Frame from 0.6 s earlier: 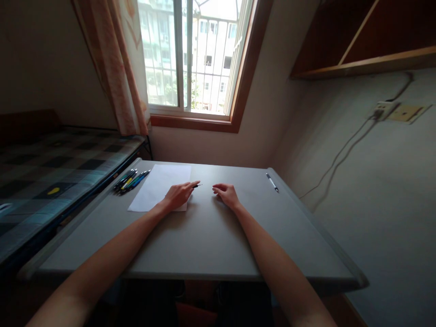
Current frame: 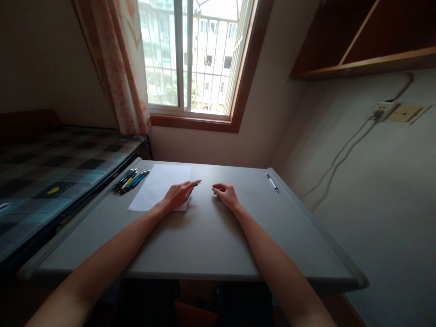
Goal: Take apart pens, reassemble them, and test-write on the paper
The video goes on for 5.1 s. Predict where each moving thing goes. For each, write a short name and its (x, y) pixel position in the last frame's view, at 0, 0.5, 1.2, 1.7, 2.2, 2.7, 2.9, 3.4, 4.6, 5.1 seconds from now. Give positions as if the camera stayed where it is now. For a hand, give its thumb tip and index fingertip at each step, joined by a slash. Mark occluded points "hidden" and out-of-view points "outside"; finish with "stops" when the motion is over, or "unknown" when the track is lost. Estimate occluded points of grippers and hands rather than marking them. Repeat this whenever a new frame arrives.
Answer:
black pen grip section: (196, 184) (195, 184) (195, 186) (192, 189) (193, 189) (193, 189) (194, 186) (204, 191) stops
left hand: (192, 189)/(200, 181) (192, 189)/(199, 182) (193, 189)/(197, 183) (192, 191)/(197, 187) (192, 191)/(197, 188) (192, 191)/(197, 187) (191, 190)/(196, 187) (199, 195)/(205, 189) (199, 193)/(201, 189) (199, 192)/(201, 187)
right hand: (213, 189)/(212, 188) (213, 189)/(212, 188) (215, 187)/(215, 187) (212, 183)/(210, 181) (207, 183)/(205, 182) (206, 184)/(205, 181) (207, 186)/(207, 181) (207, 193)/(205, 189) (209, 191)/(209, 188) (209, 192)/(209, 188)

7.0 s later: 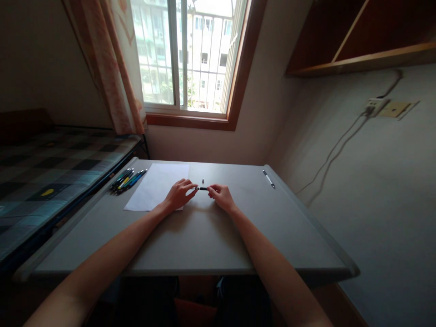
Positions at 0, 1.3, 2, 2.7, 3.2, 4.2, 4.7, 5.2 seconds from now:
right hand: (207, 187)/(207, 191) (210, 186)/(211, 184) (207, 188)/(207, 183) (207, 188)/(208, 186) (206, 188)/(208, 189) (206, 189)/(208, 187) (210, 184)/(211, 184) (212, 180)/(214, 184)

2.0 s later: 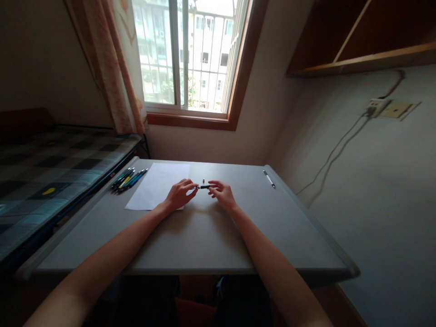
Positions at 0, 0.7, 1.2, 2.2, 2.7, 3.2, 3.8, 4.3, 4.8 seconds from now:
black pen grip section: (205, 187) (206, 186) (206, 186) (206, 186) (208, 184) (210, 183) (214, 182) stops
right hand: (208, 188)/(207, 183) (207, 188)/(208, 186) (207, 188)/(208, 189) (207, 188)/(209, 186) (210, 184)/(211, 184) (213, 180)/(214, 184) (217, 178)/(218, 184) (219, 178)/(219, 188) (221, 177)/(219, 190)

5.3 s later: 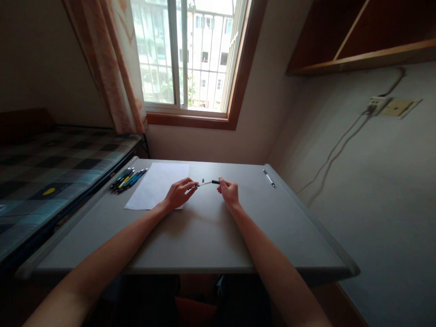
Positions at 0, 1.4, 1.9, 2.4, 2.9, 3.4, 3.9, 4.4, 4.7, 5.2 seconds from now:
black pen barrel: (191, 189) (185, 182) stops
thin ink refill: (204, 184) (195, 173) (195, 173) (197, 175) stops
left hand: (196, 189)/(199, 185) (188, 181)/(189, 179) (188, 181)/(189, 179) (190, 182)/(190, 181) stops
right hand: (221, 177)/(218, 190) (219, 180)/(220, 180) (218, 182)/(218, 179) (217, 182)/(217, 180) (218, 180)/(217, 177) (216, 174)/(214, 171) (214, 177)/(213, 174) (213, 179)/(212, 174) (213, 179)/(214, 171) (209, 172)/(207, 175)

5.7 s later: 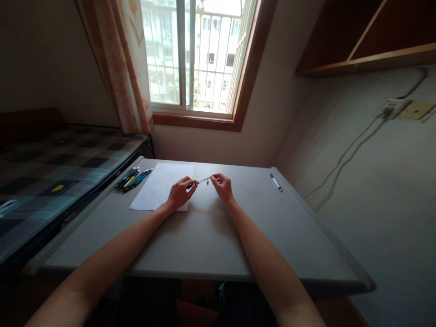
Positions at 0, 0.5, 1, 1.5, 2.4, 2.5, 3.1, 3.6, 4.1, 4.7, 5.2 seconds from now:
right hand: (211, 177)/(211, 179) (208, 179)/(207, 181) (215, 176)/(214, 178) (215, 178)/(214, 180) (213, 181)/(212, 184) (213, 181)/(212, 184) (220, 179)/(221, 169) (218, 183)/(219, 170) (222, 183)/(224, 171) (204, 181)/(203, 182) (210, 176)/(210, 178)

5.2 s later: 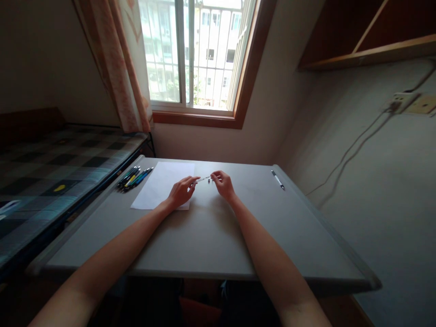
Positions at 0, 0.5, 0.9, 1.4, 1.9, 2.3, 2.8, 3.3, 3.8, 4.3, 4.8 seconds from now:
thin ink refill: (206, 178) (208, 175) (225, 172) (215, 179) (217, 179) (218, 179) (218, 179) (218, 179) (217, 179) hidden hidden
right hand: (211, 174)/(211, 177) (216, 173)/(217, 172) (232, 167)/(233, 168) (221, 179)/(219, 180) (222, 185)/(221, 183) (221, 185)/(221, 184) (222, 185)/(223, 184) (220, 186)/(220, 186) (219, 185)/(221, 186) (215, 178)/(215, 178) (211, 173)/(212, 175)

